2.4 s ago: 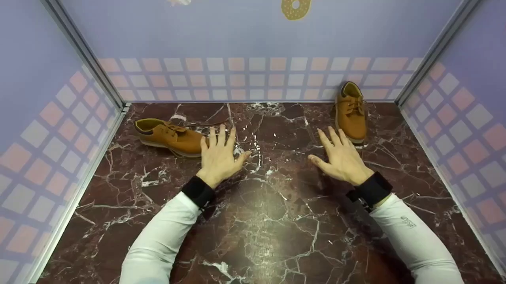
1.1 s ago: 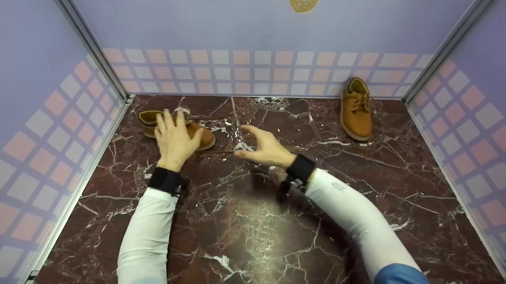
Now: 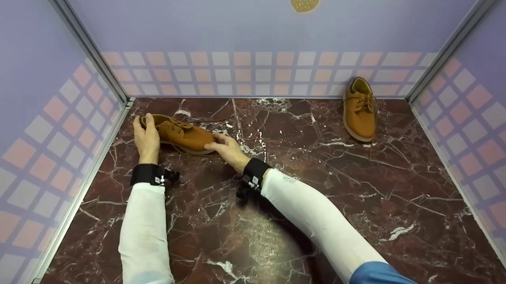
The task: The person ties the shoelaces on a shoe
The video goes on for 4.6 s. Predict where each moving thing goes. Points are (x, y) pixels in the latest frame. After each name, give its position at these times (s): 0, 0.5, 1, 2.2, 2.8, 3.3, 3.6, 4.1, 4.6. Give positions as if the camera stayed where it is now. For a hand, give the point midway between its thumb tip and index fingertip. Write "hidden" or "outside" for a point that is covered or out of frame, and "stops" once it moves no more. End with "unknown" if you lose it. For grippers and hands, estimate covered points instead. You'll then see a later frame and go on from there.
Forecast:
tan leather shoe: (180, 135) (187, 136) (196, 136) (232, 138) (253, 150) (260, 153) (265, 154) (278, 162) (281, 175)
brown shoelace: (180, 126) (188, 127) (197, 127) (238, 130) (259, 140) (260, 141) (267, 142) (279, 151) (282, 163)
left hand: (141, 111) (147, 110) (157, 111) (195, 123) (240, 136) (254, 138) (257, 141) (273, 152) (275, 167)
right hand: (207, 137) (213, 135) (223, 134) (260, 121) (273, 120) (268, 128) (268, 133) (282, 145) (284, 159)

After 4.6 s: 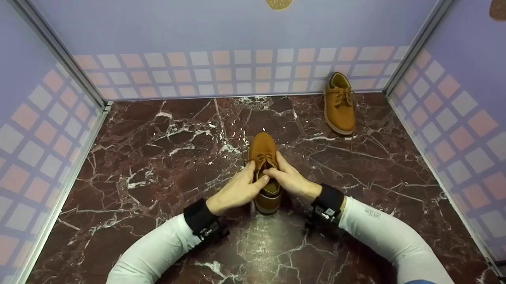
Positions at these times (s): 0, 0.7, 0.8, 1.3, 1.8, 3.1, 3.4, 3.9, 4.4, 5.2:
brown shoelace: (265, 159) (265, 160) (265, 160) (265, 160) (266, 161) (267, 156) (268, 152) (269, 144) stops
left hand: (259, 164) (249, 164) (247, 163) (252, 165) (251, 158) (261, 135) (266, 136) (267, 144) (267, 139) (265, 135)
right hand: (268, 156) (284, 172) (283, 174) (274, 167) (280, 161) (281, 128) (275, 122) (258, 117) (259, 125) (273, 132)

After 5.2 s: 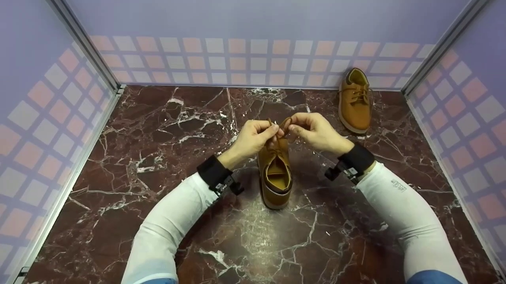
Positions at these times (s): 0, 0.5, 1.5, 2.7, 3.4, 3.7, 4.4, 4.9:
right hand: (285, 126) (292, 116) (286, 134) (284, 134) (281, 147) (279, 148) (288, 117) (299, 102)

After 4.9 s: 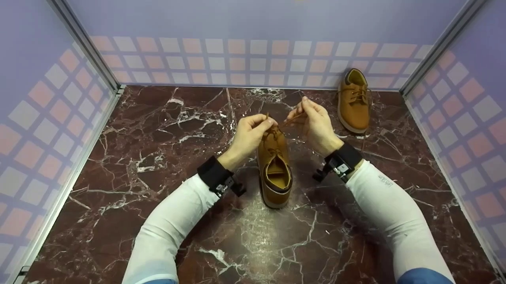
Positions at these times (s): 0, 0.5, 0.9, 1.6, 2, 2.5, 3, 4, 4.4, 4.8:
brown shoelace: (277, 132) (276, 134) (277, 138) (276, 145) (275, 150) (275, 153) stops
left hand: (272, 121) (261, 112) (254, 108) (240, 104) (233, 108) (222, 123) (218, 130) (247, 130) (262, 151) (262, 156)
right hand: (299, 101) (311, 91) (319, 88) (331, 93) (338, 101) (344, 114) (346, 118) (311, 129) (287, 152) (286, 157)

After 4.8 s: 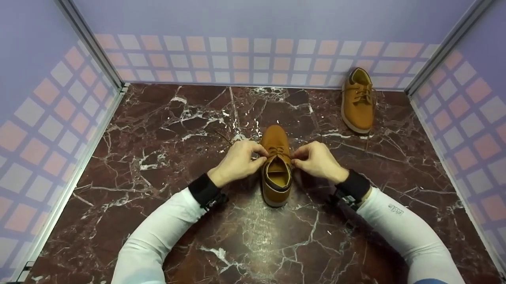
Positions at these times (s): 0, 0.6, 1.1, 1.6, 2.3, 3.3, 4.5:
left hand: (265, 155) (262, 154) (260, 156) (262, 153) (269, 144) (274, 139) (273, 139)
right hand: (289, 156) (289, 158) (291, 160) (291, 163) (292, 164) (294, 163) (304, 144)

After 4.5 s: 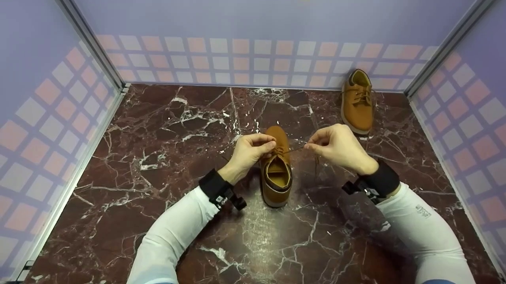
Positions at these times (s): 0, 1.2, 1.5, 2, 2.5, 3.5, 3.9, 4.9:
brown shoelace: (283, 151) (283, 144) (278, 140) (273, 140) (273, 142) (279, 145) (280, 146) (275, 144)
right hand: (304, 145) (283, 117) (270, 113) (247, 119) (243, 129) (275, 136) stops

